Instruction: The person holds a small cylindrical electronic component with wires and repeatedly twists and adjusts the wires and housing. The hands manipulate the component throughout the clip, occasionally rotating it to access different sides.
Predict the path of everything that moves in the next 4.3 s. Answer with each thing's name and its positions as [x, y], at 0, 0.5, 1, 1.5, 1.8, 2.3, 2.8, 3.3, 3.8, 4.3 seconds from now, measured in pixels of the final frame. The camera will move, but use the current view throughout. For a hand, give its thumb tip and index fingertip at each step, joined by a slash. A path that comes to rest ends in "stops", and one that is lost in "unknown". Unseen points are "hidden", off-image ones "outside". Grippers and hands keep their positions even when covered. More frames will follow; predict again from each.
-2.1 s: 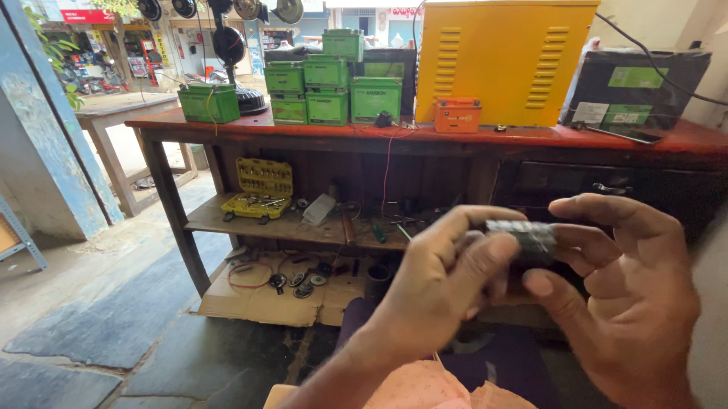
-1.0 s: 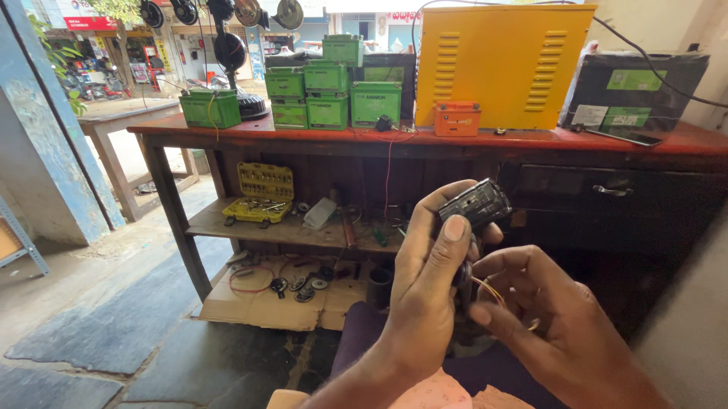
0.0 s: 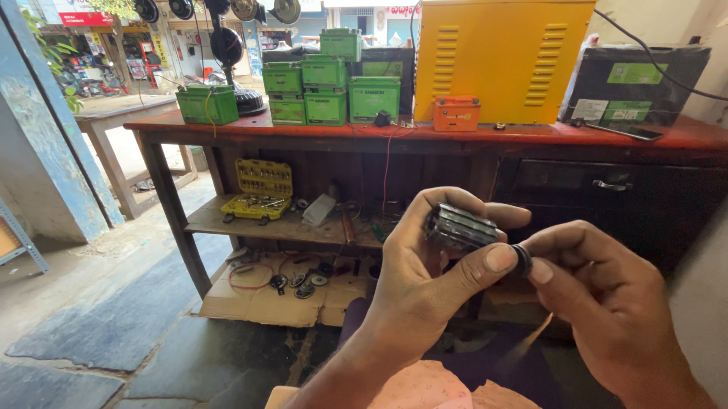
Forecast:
black cylindrical component with wires: [464, 231] [484, 244] [500, 259] [492, 256] [490, 254] [502, 257] [504, 260] [504, 265] [500, 264] [495, 261]
left hand: [501, 247]/[483, 208] [514, 265]/[520, 220] [537, 294]/[529, 238] [527, 283]/[527, 233] [508, 271]/[524, 238] [484, 249]/[518, 240] [487, 246]/[521, 242] [508, 255]/[526, 247] [510, 269]/[517, 243] [552, 296]/[516, 225]
right hand: [536, 266]/[535, 252] [548, 264]/[554, 247] [556, 269]/[565, 255] [555, 303]/[542, 265] [554, 282]/[545, 250] [556, 284]/[553, 252] [552, 282]/[550, 255] [540, 292]/[546, 266] [537, 291]/[543, 265] [536, 284]/[541, 260]

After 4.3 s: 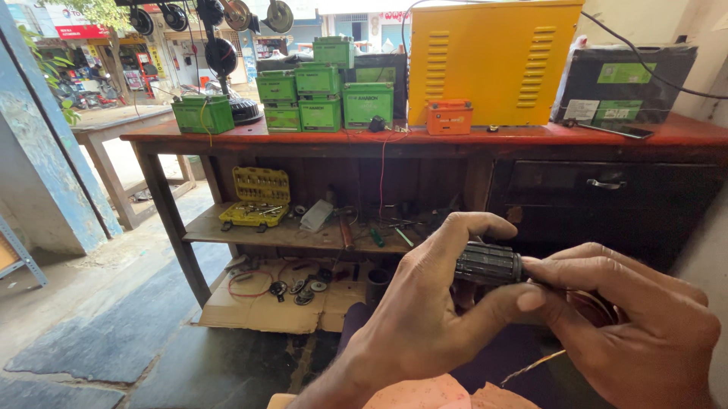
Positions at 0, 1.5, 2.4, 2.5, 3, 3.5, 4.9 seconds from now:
black cylindrical component with wires: [488, 264] [508, 321] [515, 333] [513, 331] [508, 326] [527, 288] [525, 281]
left hand: [543, 297]/[507, 227] [553, 352]/[510, 211] [536, 385]/[499, 214] [555, 384]/[505, 207] [558, 388]/[478, 192] [539, 343]/[526, 221] [512, 331]/[511, 224]
right hand: [531, 285]/[534, 261] [554, 354]/[489, 269] [546, 359]/[509, 285] [547, 360]/[507, 281] [539, 353]/[500, 279] [561, 321]/[548, 242] [555, 317]/[546, 234]

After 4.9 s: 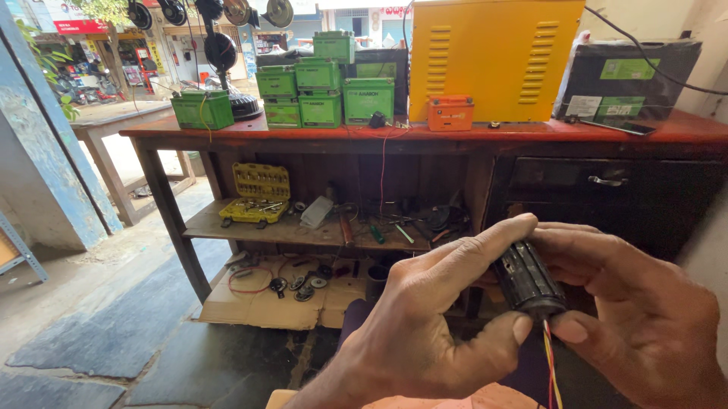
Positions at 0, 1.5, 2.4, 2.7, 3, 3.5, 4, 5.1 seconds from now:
black cylindrical component with wires: [527, 278] [533, 278] [534, 272] [532, 271] [529, 272] [531, 269] [524, 271] [520, 262]
left hand: [514, 328]/[514, 221] [555, 333]/[525, 215] [561, 327]/[530, 216] [551, 327]/[524, 220] [553, 323]/[524, 216] [557, 316]/[528, 212] [555, 323]/[523, 215] [531, 292]/[524, 208]
right hand: [557, 314]/[548, 231] [564, 312]/[544, 234] [561, 305]/[540, 239] [562, 305]/[539, 239] [557, 305]/[533, 244] [555, 299]/[533, 237] [541, 310]/[528, 240] [532, 307]/[524, 236]

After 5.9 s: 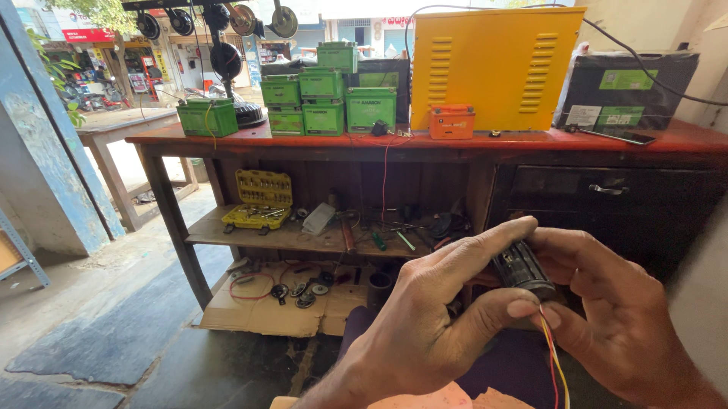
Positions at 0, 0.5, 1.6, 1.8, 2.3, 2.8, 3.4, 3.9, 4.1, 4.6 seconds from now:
black cylindrical component with wires: [521, 270] [519, 269] [509, 252] [492, 238] [508, 253] [502, 254] [500, 252] [478, 275] [479, 278] [483, 292]
left hand: [539, 302]/[521, 222] [538, 296]/[527, 216] [539, 288]/[500, 199] [527, 277]/[474, 191] [536, 301]/[488, 211] [533, 305]/[495, 217] [527, 298]/[500, 204] [512, 300]/[496, 247] [504, 307]/[495, 257] [517, 287]/[511, 266]
right hand: [534, 310]/[523, 244] [527, 309]/[519, 244] [506, 293]/[536, 214] [558, 277]/[555, 232] [557, 284]/[542, 257] [574, 273]/[567, 254] [571, 273]/[559, 260] [534, 308]/[535, 254] [535, 303]/[527, 258] [542, 303]/[535, 257]

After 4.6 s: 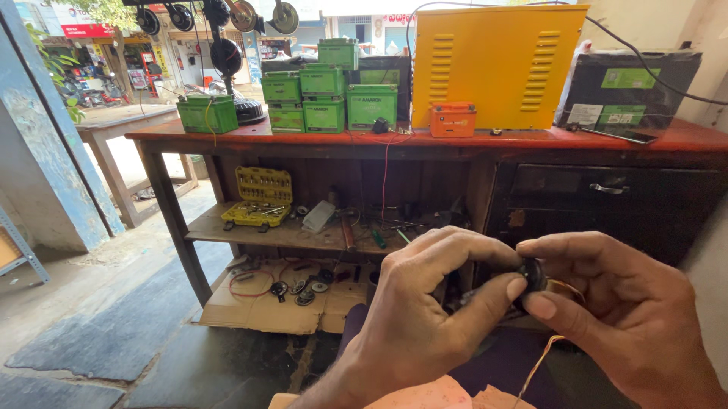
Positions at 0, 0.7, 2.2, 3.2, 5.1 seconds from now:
black cylindrical component with wires: [483, 290] [486, 291] [552, 295] hidden [510, 306]
left hand: [518, 285]/[512, 264] [510, 293]/[507, 270] [532, 302]/[523, 237] [573, 404]/[600, 353] [537, 338]/[547, 291]
right hand: [543, 301]/[536, 256] [513, 311]/[522, 254] [581, 282]/[591, 257] [585, 321]/[587, 292] unknown

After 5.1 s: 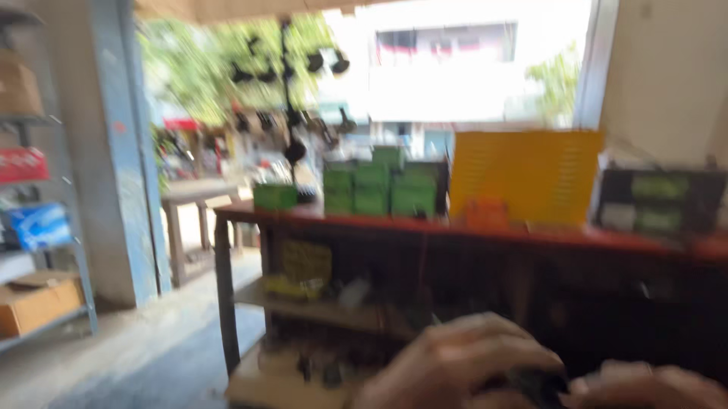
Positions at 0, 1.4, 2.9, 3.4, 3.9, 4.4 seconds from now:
black cylindrical component with wires: [537, 386] [514, 376] [522, 375] [539, 375] [538, 380] [546, 398]
left hand: outside/[570, 375] [524, 406]/[524, 345] [551, 404]/[542, 341] outside/[545, 333] outside/[544, 332] outside/[546, 354]

